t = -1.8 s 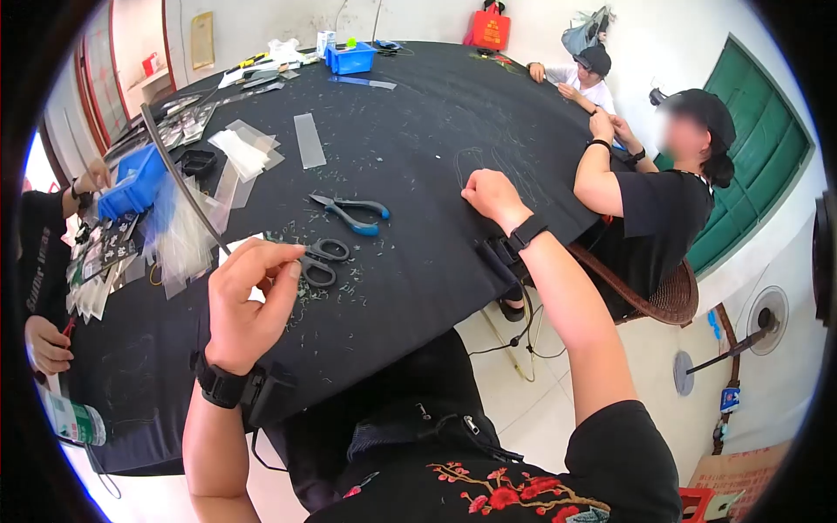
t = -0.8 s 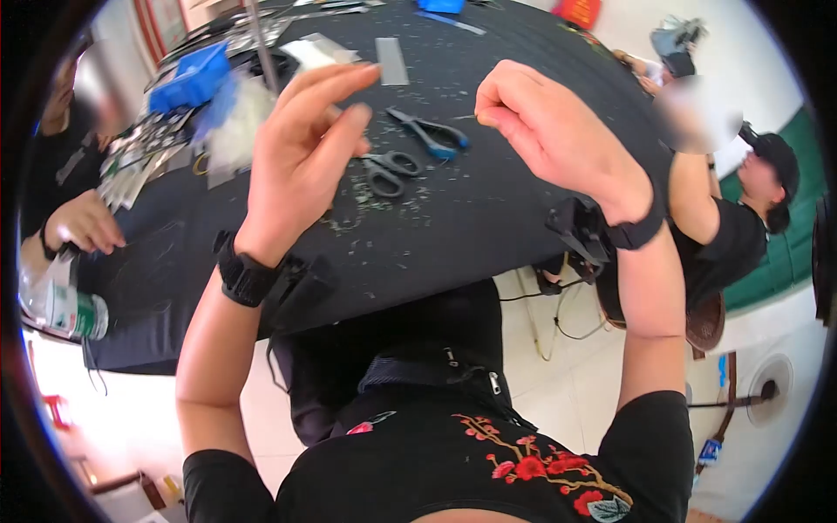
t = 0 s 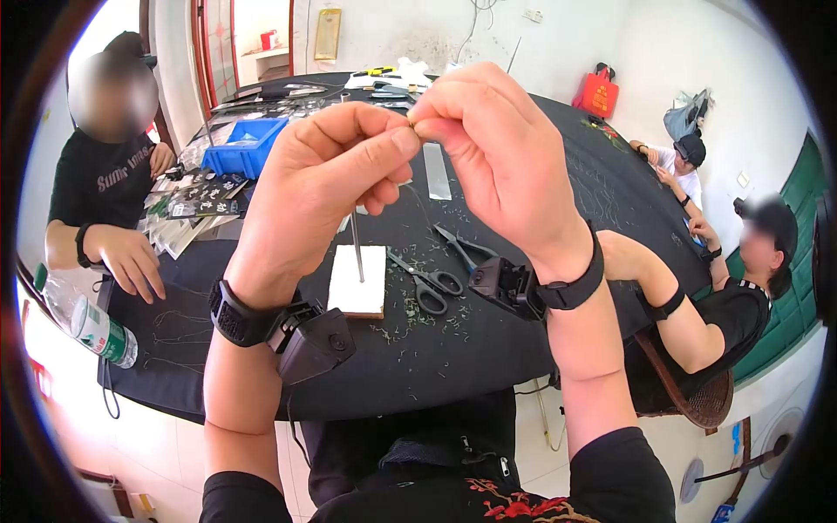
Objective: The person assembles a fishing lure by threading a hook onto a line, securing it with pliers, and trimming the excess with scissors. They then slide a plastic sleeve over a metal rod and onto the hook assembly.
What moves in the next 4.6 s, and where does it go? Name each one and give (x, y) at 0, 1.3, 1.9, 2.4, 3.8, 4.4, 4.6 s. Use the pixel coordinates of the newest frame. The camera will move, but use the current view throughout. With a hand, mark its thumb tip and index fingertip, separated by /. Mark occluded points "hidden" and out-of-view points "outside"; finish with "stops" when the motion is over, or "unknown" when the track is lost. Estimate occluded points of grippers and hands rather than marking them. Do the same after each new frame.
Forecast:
fishing hooks with green line: (412, 126) (391, 116) (366, 112) (390, 120) (454, 167) (454, 171) (450, 159)
left hand: (404, 132)/(412, 138) (374, 126)/(374, 120) (352, 128)/(351, 119) (365, 140)/(370, 110) (438, 181)/(438, 163) (438, 183)/(438, 173) (433, 173)/(433, 167)
right hand: (436, 125)/(432, 114) (411, 124)/(393, 105) (382, 108)/(371, 88) (418, 127)/(412, 38) (481, 163)/(501, 94) (475, 169)/(491, 99) (501, 156)/(518, 87)

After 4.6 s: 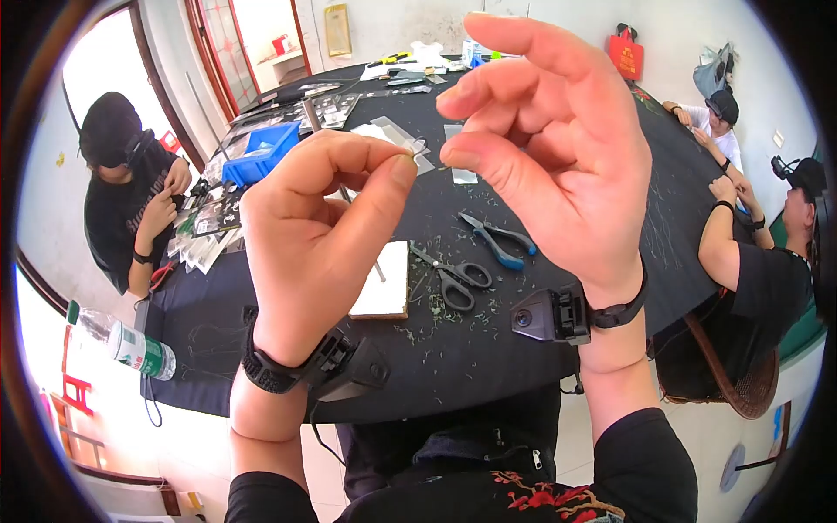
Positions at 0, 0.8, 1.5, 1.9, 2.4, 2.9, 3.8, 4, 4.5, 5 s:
right hand: (469, 139)/(471, 45) (478, 134)/(470, 69) (464, 165)/(443, 136) (450, 170)/(417, 138) (441, 169)/(417, 158) (464, 159)/(452, 135) (455, 149)/(445, 153) (459, 147)/(441, 143) (472, 153)/(433, 146) (483, 149)/(457, 145)

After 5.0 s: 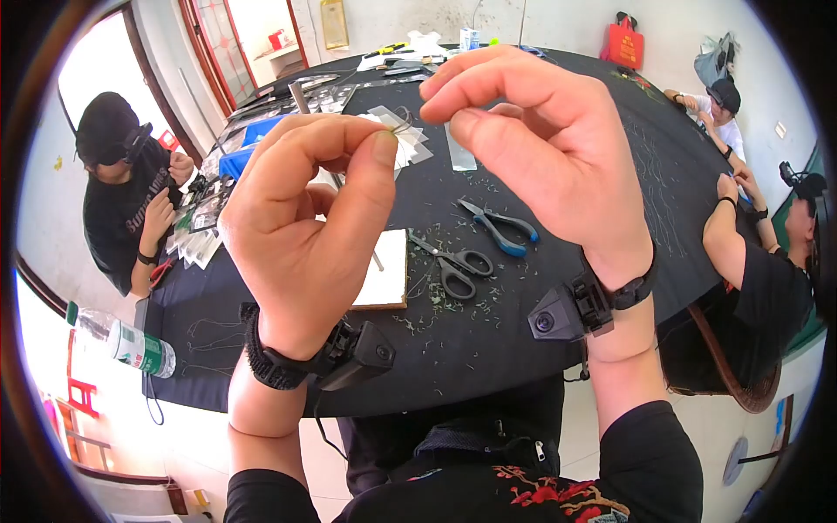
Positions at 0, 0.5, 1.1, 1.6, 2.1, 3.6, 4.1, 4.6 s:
fishing hooks with green line: (398, 127) (410, 138) (394, 125) (428, 108) (473, 94) (491, 80) (598, 90) (440, 120)
left hand: (382, 145)/(375, 137) (401, 153)/(393, 144) (385, 148)/(376, 139) (404, 153)/(398, 121) (431, 184)/(433, 174) outside (402, 203)/(407, 117) (297, 131)/(308, 46)
right hand: (473, 124)/(446, 121) (437, 138)/(425, 125) (457, 129)/(448, 124) (454, 123)/(445, 118) (501, 85)/(498, 84) (483, 76)/(490, 72) (651, 78)/(646, 41) (464, 116)/(471, 107)

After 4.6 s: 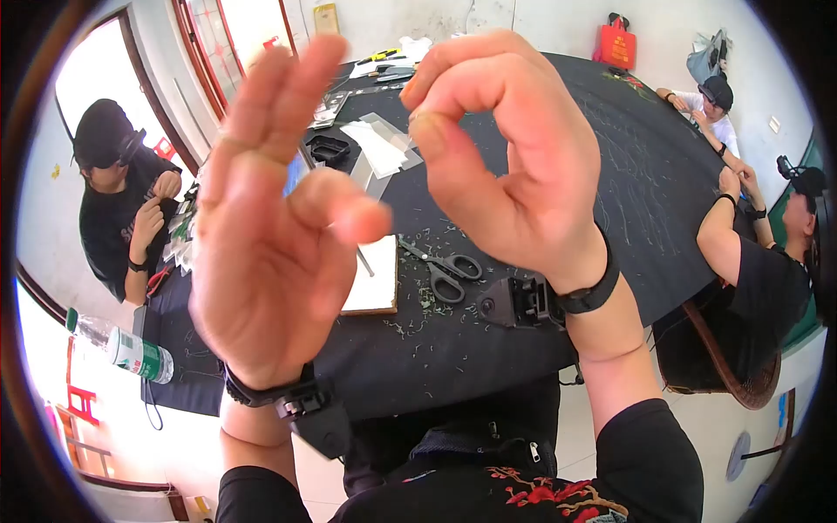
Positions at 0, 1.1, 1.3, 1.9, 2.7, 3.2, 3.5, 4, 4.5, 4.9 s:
fishing hooks with green line: (408, 131) (359, 145) (367, 150) (384, 165) (359, 163) (356, 156) (362, 158) (289, 140) (232, 153) (175, 171)
left hand: (273, 149)/(287, 64) (352, 171)/(360, 159) (357, 174)/(363, 161) (373, 186)/(384, 180) (354, 186)/(356, 182) (353, 190)/(341, 189) (342, 184)/(337, 185) (256, 165)/(264, 151) (145, 202)/(144, 165) (166, 217)/(160, 201)
right hand: (433, 125)/(438, 116) (419, 158)/(393, 135) (411, 156)/(393, 146) (416, 153)/(381, 129) (411, 152)/(379, 127) (390, 172)/(365, 160) (420, 153)/(400, 138) (426, 197)/(423, 186) (488, 244)/(498, 232) (493, 211)/(491, 225)

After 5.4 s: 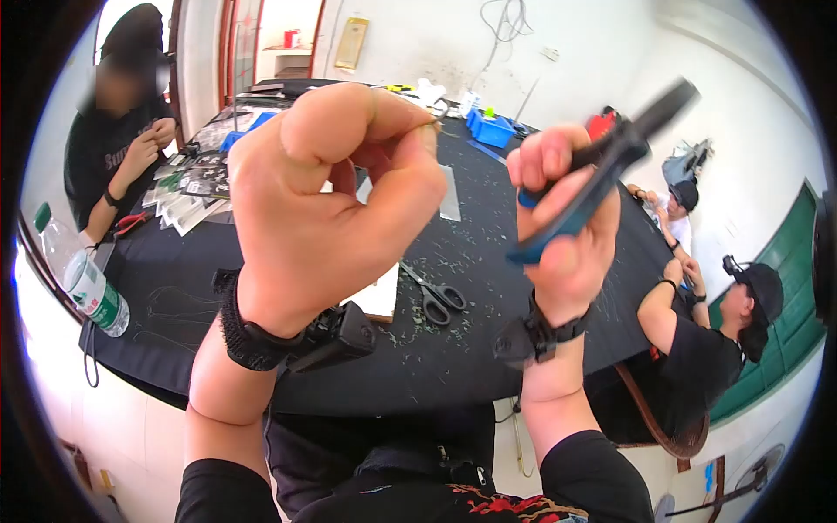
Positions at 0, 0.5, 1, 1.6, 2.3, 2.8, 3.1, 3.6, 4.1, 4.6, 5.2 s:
fishing hooks with green line: (435, 119) (424, 100) (443, 122) (429, 114) (434, 110) (432, 107) (430, 108) (334, 48) (417, 96) (428, 113) (434, 117)
blue and black handled pliers: (608, 160) (468, 181) (456, 176) (463, 180) (469, 179) (461, 172) (460, 172) (494, 212) (452, 182) (457, 180) (471, 178)
left hand: (393, 136)/(404, 121) (386, 121)/(395, 109) (402, 138)/(407, 126) (393, 129)/(400, 122) (398, 125)/(412, 119) (394, 126)/(408, 115) (394, 126)/(405, 115) (322, 71)/(334, 65) (382, 114)/(390, 100) (391, 129)/(400, 116) (410, 130)/(419, 117)
right hand: (530, 259)/(538, 209) (438, 250)/(458, 225) (433, 241)/(465, 224) (463, 245)/(503, 237) (465, 229)/(496, 225) (455, 216)/(485, 216) (451, 217)/(484, 212) (447, 246)/(486, 245) (427, 251)/(460, 231) (447, 234)/(488, 239) (461, 223)/(491, 225)

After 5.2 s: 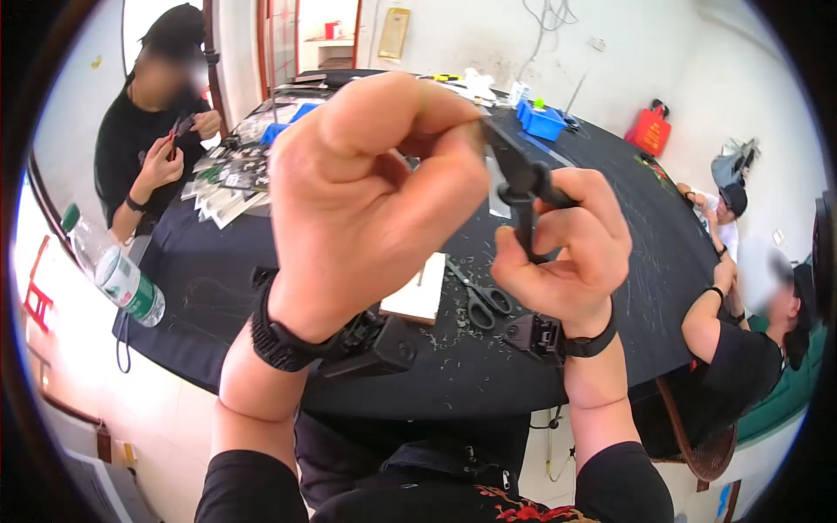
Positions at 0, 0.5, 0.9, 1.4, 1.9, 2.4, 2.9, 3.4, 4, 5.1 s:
fishing hooks with green line: (483, 114) (373, 42) (470, 89) (472, 100) (480, 110) (480, 118) (424, 83) (490, 121) (490, 121) (449, 96)
blue and black handled pliers: (526, 184) (532, 248) (498, 190) (506, 182) (512, 179) (518, 191) (524, 206) (514, 183) (512, 187) (560, 224)
left hand: (454, 130)/(465, 115) (374, 71)/(380, 65) (429, 102)/(447, 89) (440, 114)/(446, 100) (453, 134)/(460, 126) (455, 126)/(462, 118) (391, 75)/(402, 62) (452, 126)/(461, 109) (454, 133)/(466, 118) (436, 103)/(446, 102)
right hand: (512, 233)/(546, 238) (502, 268)/(546, 272) (474, 272)/(516, 249) (483, 257)/(532, 242) (497, 244)/(544, 243) (517, 239)/(556, 247) (494, 268)/(540, 262) (485, 259)/(535, 246) (491, 258)/(535, 246) (528, 250)/(571, 255)

